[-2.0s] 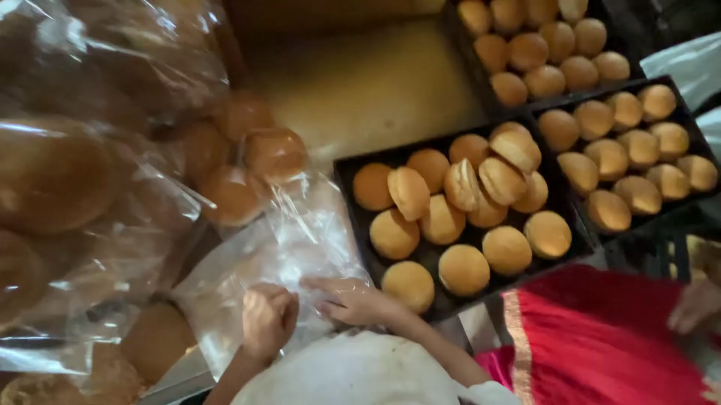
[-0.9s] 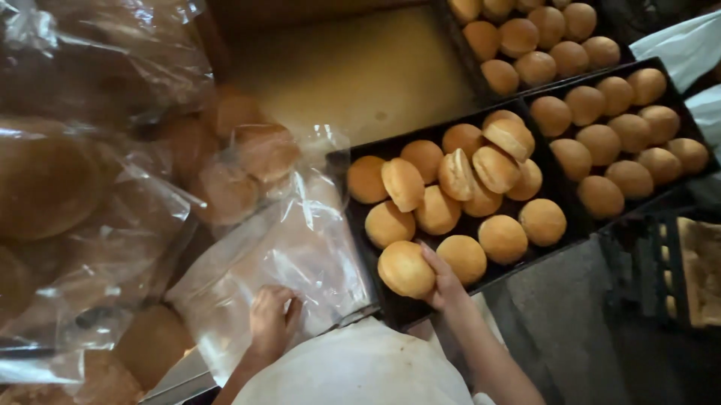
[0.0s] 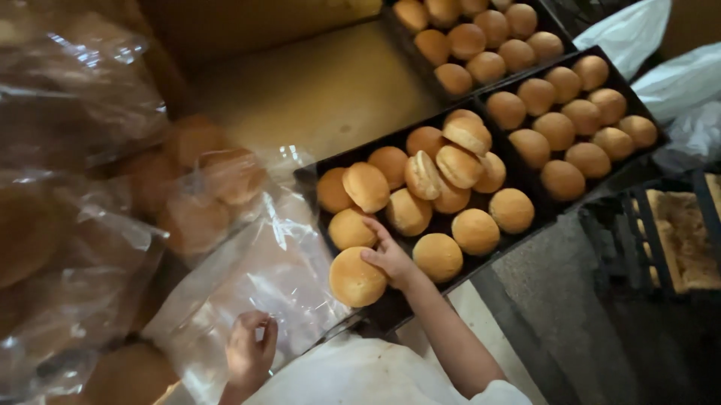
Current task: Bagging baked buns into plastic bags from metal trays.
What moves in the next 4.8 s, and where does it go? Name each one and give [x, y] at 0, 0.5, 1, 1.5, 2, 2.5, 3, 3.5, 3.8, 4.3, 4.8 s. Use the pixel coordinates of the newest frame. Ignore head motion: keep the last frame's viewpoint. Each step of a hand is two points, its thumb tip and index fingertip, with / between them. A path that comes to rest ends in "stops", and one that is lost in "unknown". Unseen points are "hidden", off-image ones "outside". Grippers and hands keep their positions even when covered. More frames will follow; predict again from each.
round golden bun: [357, 277] [403, 301] [358, 278] [399, 293] [378, 304] [361, 293] [335, 259] [289, 245] [293, 246] [300, 248] [290, 263]
round golden bun: [353, 230] [389, 234] [353, 223] [362, 239] [344, 253] [350, 240] [351, 208] [314, 193] [279, 235] [336, 197] [323, 204]
clear plastic bag: [254, 259] [282, 208] [331, 200] [298, 181] [319, 202] [321, 218] [324, 239] [315, 247] [309, 259] [331, 248] [319, 250]
left hand: [274, 322]/[267, 317] [279, 226]/[269, 226] [330, 222]/[326, 213] [289, 216]/[290, 209] [316, 222]/[310, 221] [333, 249]/[335, 236] [364, 318]/[379, 295] [393, 348]/[407, 315] [346, 248]/[357, 205] [368, 302]/[378, 275] [307, 298]/[319, 303]
right hand: [361, 251]/[365, 216] [425, 282]/[408, 232] [374, 253]/[354, 211] [397, 257]/[383, 224] [389, 273]/[363, 235] [377, 267]/[353, 228] [356, 240]/[362, 203] [292, 235]/[312, 193] [349, 299]/[364, 257] [345, 264]/[369, 216] [313, 253]/[340, 207]

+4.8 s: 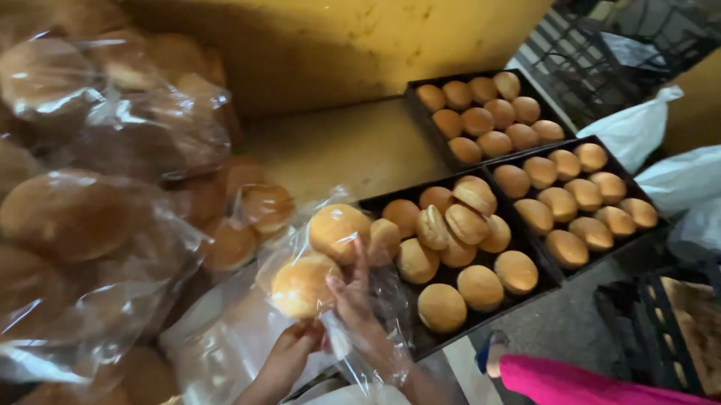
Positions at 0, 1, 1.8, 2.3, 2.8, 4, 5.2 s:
round golden bun: [305, 286] hidden [236, 327] stops
round golden bun: [339, 233] [279, 294] [273, 278] stops
round golden bun: [442, 307] [442, 307] [442, 307] [440, 308] [439, 308] [395, 275] outside
round golden bun: [417, 260] [417, 260] [417, 260] [417, 260] [417, 260] [419, 246] [359, 377]
clear plastic bag: [332, 276] [287, 320] [285, 319] [284, 320] [286, 313] [274, 310] [273, 321]
left hand: [319, 326]/[329, 333] [272, 337]/[267, 307] [307, 379]/[311, 363] [277, 332]/[284, 298] [328, 394]/[336, 350] [321, 395]/[317, 387] [320, 379]/[317, 372]
right hand: [327, 278]/[355, 238] [281, 364]/[265, 352] [288, 401]/[271, 356] [417, 299]/[420, 285] [438, 292]/[450, 281] [321, 278]/[328, 276] outside/[367, 375]

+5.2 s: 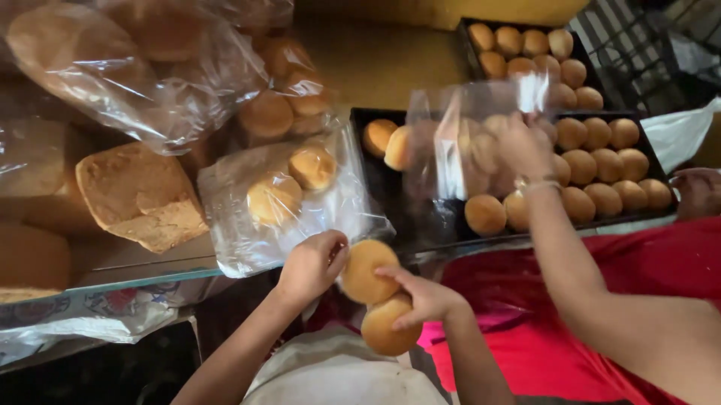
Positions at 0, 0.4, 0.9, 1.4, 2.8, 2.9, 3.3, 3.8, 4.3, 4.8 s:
round golden bun: [274, 199] [274, 199] [274, 199] [274, 199] [274, 199] [274, 199] [246, 221] [339, 135] [342, 40] [326, 33]
round golden bun: [312, 166] [312, 166] [312, 166] [312, 166] [312, 166] [312, 166] [276, 177] [374, 93] [375, 17] [363, 28]
round golden bun: [391, 325] [362, 282] [312, 243] [296, 235] [297, 249] [297, 249] [284, 238] [369, 130] [364, 40] [338, 68]
round golden bun: [368, 271] [365, 227] [343, 201] [327, 195] [322, 207] [322, 207] [314, 185] [411, 83] [398, 18] [375, 61]
clear plastic bag: [304, 197] [301, 197] [303, 201] [297, 201] [300, 216] [299, 215] [295, 208] [399, 119] [380, 38] [353, 58]
left hand: [345, 249]/[342, 244] [350, 272]/[345, 252] [340, 281]/[334, 274] [342, 282]/[339, 278] [313, 336]/[319, 327] [308, 348]/[317, 338] [259, 303]/[261, 294] [279, 250]/[274, 225] [297, 242]/[289, 226] [288, 253]/[284, 233]
right hand: [394, 325]/[379, 266] [366, 278]/[369, 224] [323, 233]/[341, 198] [307, 231]/[333, 188] [334, 261]/[336, 277] [336, 258]/[332, 271] [349, 218]/[318, 195] [468, 126]/[456, 111] [410, 43]/[402, 34] [368, 119]/[365, 116]

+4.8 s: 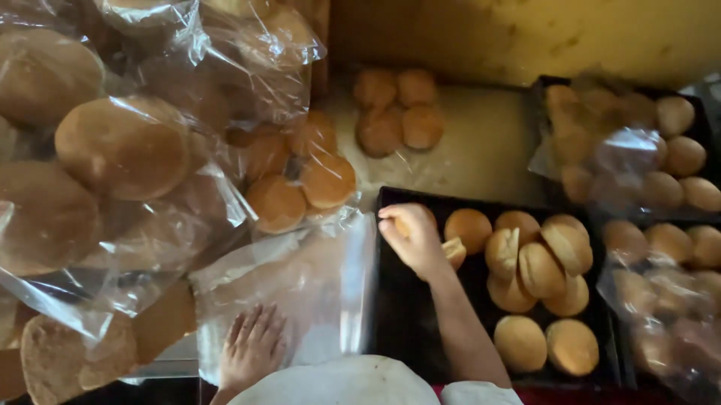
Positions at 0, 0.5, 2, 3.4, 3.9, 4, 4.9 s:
clear plastic bag: [291, 295] [291, 295] [288, 293] [292, 290] [290, 288] [289, 287] [313, 288]
left hand: [281, 337]/[282, 313] [267, 341]/[268, 316] [309, 303]/[312, 304] [337, 289]/[328, 289] [333, 289]/[336, 290] [330, 289]/[331, 287] [293, 278]/[283, 279]
right hand: [390, 218]/[388, 211] [344, 270]/[354, 240] [348, 301]/[343, 297] [367, 292]/[357, 276] [353, 292]/[353, 292] [355, 290]/[355, 293] [396, 289]/[406, 299]

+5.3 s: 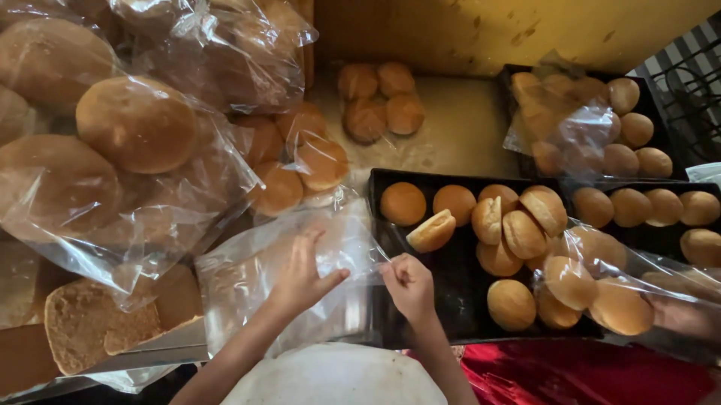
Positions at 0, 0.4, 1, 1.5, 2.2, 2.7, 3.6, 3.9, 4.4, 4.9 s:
round golden bun: [431, 231] [431, 231] [431, 231] [431, 231] [431, 231] [426, 232] [405, 243] [402, 238] [399, 235] [427, 250]
round golden bun: [402, 204] [402, 204] [402, 204] [402, 204] [402, 204] [402, 204] [402, 204] [402, 204] [403, 192] [429, 200]
clear plastic bag: [315, 264] [315, 266] [312, 266] [303, 270] [298, 275] [314, 271] [306, 269] [307, 270] [309, 271] [315, 275]
left hand: [342, 267]/[321, 235] [333, 282]/[324, 253] [266, 249]/[269, 235] [317, 258]/[306, 259] [327, 293]/[326, 280] [312, 302]/[304, 278] [308, 296]/[301, 279] [304, 296]/[298, 279] [308, 299]/[299, 278] [319, 293]/[312, 278]
right hand: [386, 265]/[402, 278] [382, 269]/[395, 279] [381, 271]/[386, 272] [323, 298]/[323, 292] [310, 299]/[306, 278] [424, 250]/[428, 212] [416, 227]/[411, 221] [417, 220]/[403, 216] [409, 212]/[424, 188] [448, 235]/[453, 195]

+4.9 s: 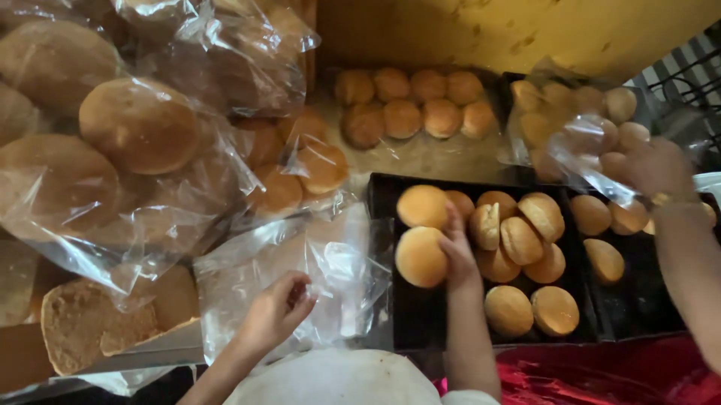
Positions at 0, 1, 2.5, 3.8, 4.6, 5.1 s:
round golden bun: [421, 256] [362, 308] [328, 260] hidden [303, 243] [285, 242]
round golden bun: [424, 207] [337, 247] [328, 212] [291, 230] [336, 193] [316, 208]
clear plastic bag: [310, 281] [311, 255] [316, 203] [312, 259] [326, 241] [331, 262]
left hand: [314, 300]/[307, 284] [357, 278]/[353, 267] [299, 267]/[297, 257] [334, 266]/[342, 245] [319, 296]/[319, 282] [349, 342]/[343, 343]
right hand: [442, 242]/[447, 202] [357, 282]/[349, 240] [347, 241]/[359, 206] [311, 292]/[305, 261] [316, 247]/[373, 197] [300, 237]/[350, 201]

